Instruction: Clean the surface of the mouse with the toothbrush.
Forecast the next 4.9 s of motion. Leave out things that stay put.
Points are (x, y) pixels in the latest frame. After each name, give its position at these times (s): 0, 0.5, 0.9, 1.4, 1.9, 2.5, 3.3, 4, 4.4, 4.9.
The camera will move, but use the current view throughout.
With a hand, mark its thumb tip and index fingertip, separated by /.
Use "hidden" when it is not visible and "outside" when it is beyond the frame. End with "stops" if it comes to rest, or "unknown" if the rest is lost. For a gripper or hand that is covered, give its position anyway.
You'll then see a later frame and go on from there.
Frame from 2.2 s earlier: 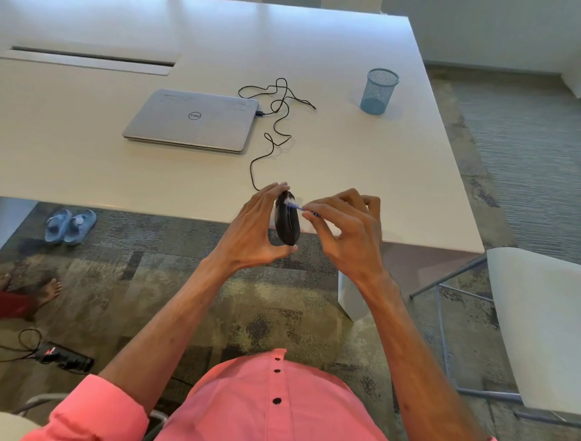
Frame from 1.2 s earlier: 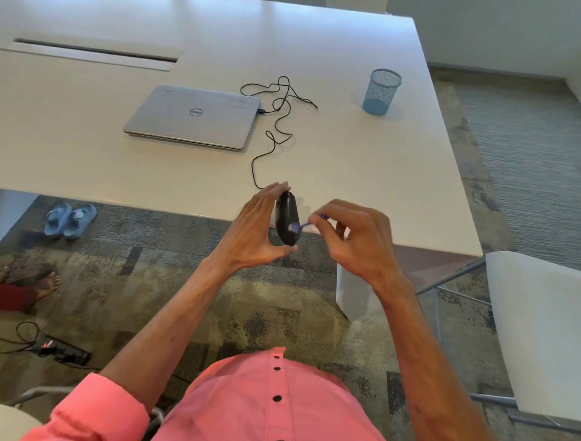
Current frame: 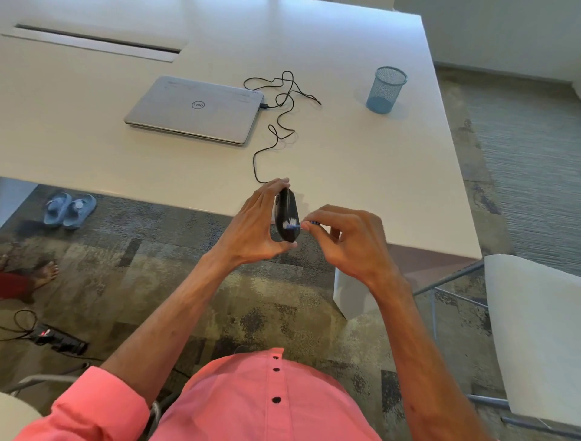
small blue toothbrush with white bristles: (302, 225) (300, 204) (303, 221) (295, 207) (303, 192) (307, 211) (305, 212) (300, 220) (314, 198) (313, 220)
left hand: (299, 247)/(286, 184) (299, 244)/(285, 181) (296, 241)/(282, 178) (296, 239)/(283, 176) (302, 240)/(289, 173) (299, 243)/(288, 180) (296, 253)/(288, 187) (290, 252)/(283, 186) (290, 250)/(282, 185) (288, 255)/(280, 188)
right hand: (307, 219)/(304, 224) (306, 202)/(303, 203) (310, 212)/(308, 217) (301, 205)/(298, 205) (312, 192)/(309, 192) (317, 208)/(312, 212) (315, 217)/(309, 213) (310, 221)/(305, 219) (325, 203)/(319, 199) (327, 220)/(322, 217)

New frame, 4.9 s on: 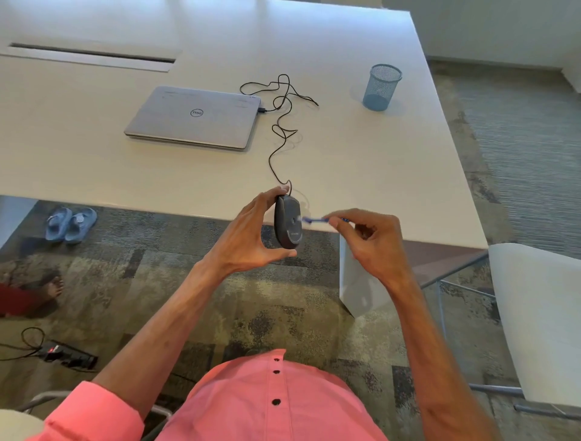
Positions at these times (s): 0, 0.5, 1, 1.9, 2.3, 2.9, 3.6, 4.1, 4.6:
black wired computer mouse: (288, 221) (287, 216) (285, 211) (281, 210) (280, 210) (280, 209) (277, 206) stops
small blue toothbrush with white bristles: (320, 220) (317, 237) (312, 217) (320, 211) (300, 217) (309, 207) (296, 208) (303, 202) (306, 202)
left hand: (298, 256)/(285, 191) (298, 250)/(284, 185) (295, 243)/(280, 179) (292, 242)/(275, 179) (292, 242)/(274, 179) (291, 241)/(274, 178) (287, 239)/(272, 175) (286, 237)/(271, 173) (289, 232)/(269, 171)
right hand: (334, 220)/(329, 217) (328, 229)/(324, 230) (324, 214)/(319, 214) (333, 205)/(326, 205) (314, 208)/(305, 210) (323, 205)/(317, 205) (309, 198)/(304, 200) (313, 193)/(308, 198) (318, 198)/(313, 200)

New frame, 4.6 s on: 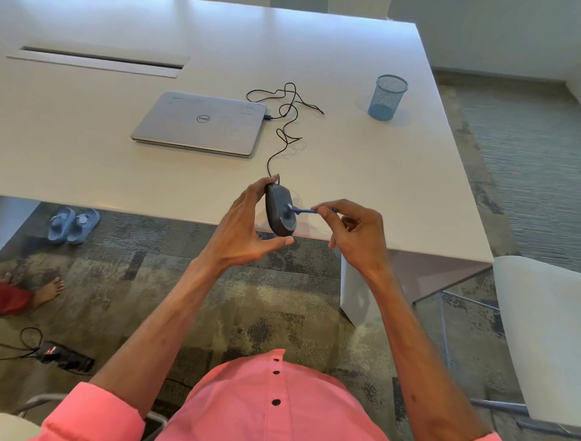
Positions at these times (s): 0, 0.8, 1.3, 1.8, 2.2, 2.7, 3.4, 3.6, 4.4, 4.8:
black wired computer mouse: (281, 210) (279, 209) (280, 206) (287, 213) (288, 217) (289, 211) (294, 214) (298, 213) (294, 215) (291, 213)
small blue toothbrush with white bristles: (310, 211) (306, 223) (311, 225) (319, 196) (302, 202) (304, 210) (309, 215) (313, 214) (320, 193) (299, 203)
left hand: (293, 241)/(274, 179) (293, 238)/(270, 182) (294, 234)/(272, 175) (301, 241)/(285, 174) (293, 246)/(284, 187) (295, 239)/(279, 179) (305, 248)/(286, 182) (305, 247)/(292, 181) (303, 245)/(290, 179) (299, 243)/(287, 179)
right hand: (323, 208)/(318, 209) (321, 219)/(315, 218) (329, 216)/(321, 218) (343, 193)/(328, 199) (324, 198)/(311, 204) (325, 205)/(312, 211) (332, 212)/(315, 216) (334, 211)/(317, 215) (329, 197)/(325, 188) (309, 213)/(306, 206)

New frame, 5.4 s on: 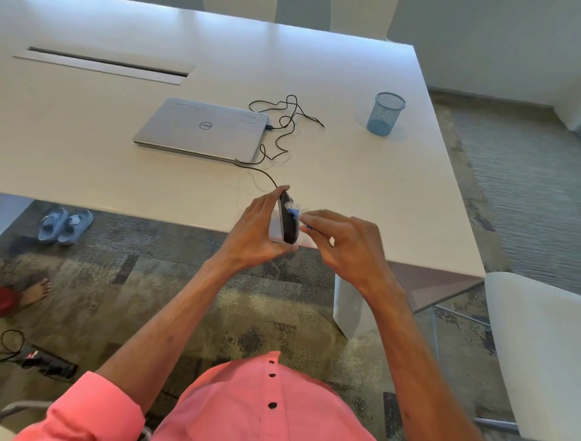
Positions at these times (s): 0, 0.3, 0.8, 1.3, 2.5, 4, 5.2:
black wired computer mouse: (289, 218) (284, 218) (280, 218) (281, 212) (284, 217) (285, 211) (317, 179)
small blue toothbrush with white bristles: (298, 214) (303, 239) (304, 225) (299, 227) (293, 244) (308, 231) (345, 174)
left hand: (299, 248)/(285, 186) (300, 247)/(279, 187) (295, 247)/(273, 186) (297, 240)/(273, 182) (303, 241)/(275, 184) (302, 237)/(275, 179) (330, 208)/(306, 155)
right hand: (305, 224)/(300, 217) (308, 234)/(304, 238) (318, 227)/(311, 223) (307, 226)/(301, 221) (298, 239)/(294, 242) (317, 225)/(314, 230) (362, 178)/(346, 179)

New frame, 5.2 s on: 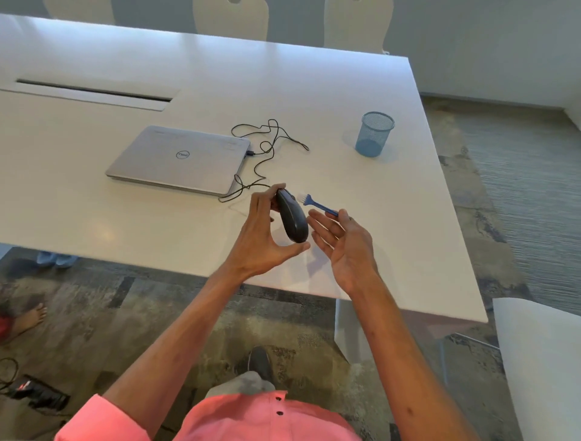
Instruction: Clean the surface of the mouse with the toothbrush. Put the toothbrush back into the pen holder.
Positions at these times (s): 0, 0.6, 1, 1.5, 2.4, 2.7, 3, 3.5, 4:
black wired computer mouse: (292, 216) (293, 187) (292, 186) (290, 187) (293, 193) stops
small blue toothbrush with white bristles: (323, 208) (313, 178) (308, 176) (307, 174) (321, 157) (340, 157) (375, 114) (383, 118) (372, 130)
left hand: (307, 246)/(280, 189) (302, 213)/(290, 163) (299, 205)/(288, 163) (292, 202)/(286, 168) (315, 150)/(315, 153) (325, 134)/(329, 135) (344, 150)/(339, 131) (383, 138)/(359, 110) (380, 142)/(365, 113)
right hand: (342, 213)/(325, 213) (331, 178)/(320, 181) (326, 174)/(317, 179) (321, 176)/(316, 175) (324, 159)/(324, 155) (341, 149)/(341, 146) (380, 111)/(381, 110) (388, 113)/(389, 116) (378, 123)/(377, 125)

